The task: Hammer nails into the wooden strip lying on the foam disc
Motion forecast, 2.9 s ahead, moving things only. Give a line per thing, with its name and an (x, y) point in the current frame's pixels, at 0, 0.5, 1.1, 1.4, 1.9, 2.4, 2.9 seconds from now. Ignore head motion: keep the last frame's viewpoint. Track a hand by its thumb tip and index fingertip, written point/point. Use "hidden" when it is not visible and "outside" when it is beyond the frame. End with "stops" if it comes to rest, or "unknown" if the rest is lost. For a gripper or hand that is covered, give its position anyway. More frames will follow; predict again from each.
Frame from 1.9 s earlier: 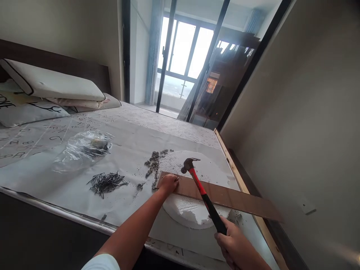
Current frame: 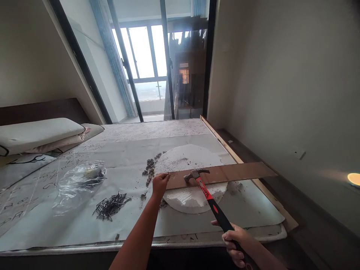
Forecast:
claw hammer with red and black handle: (211, 200) (211, 199) (210, 199) (208, 198) (198, 178) (191, 187) (192, 188)
small dark metal nail: (168, 175) (176, 173) (176, 175) (175, 176) (174, 177) (174, 178) (171, 176)
left hand: (170, 175)/(171, 177) (176, 173)/(177, 175) (178, 175)/(178, 177) (177, 176)/(178, 179) (175, 177)/(176, 180) (175, 178)/(176, 180) (170, 177)/(170, 177)
right hand: (225, 237)/(212, 221) (226, 235)/(214, 222) (225, 236)/(215, 221) (223, 236)/(215, 219) (214, 213)/(206, 200) (212, 217)/(200, 207) (214, 217)/(204, 211)

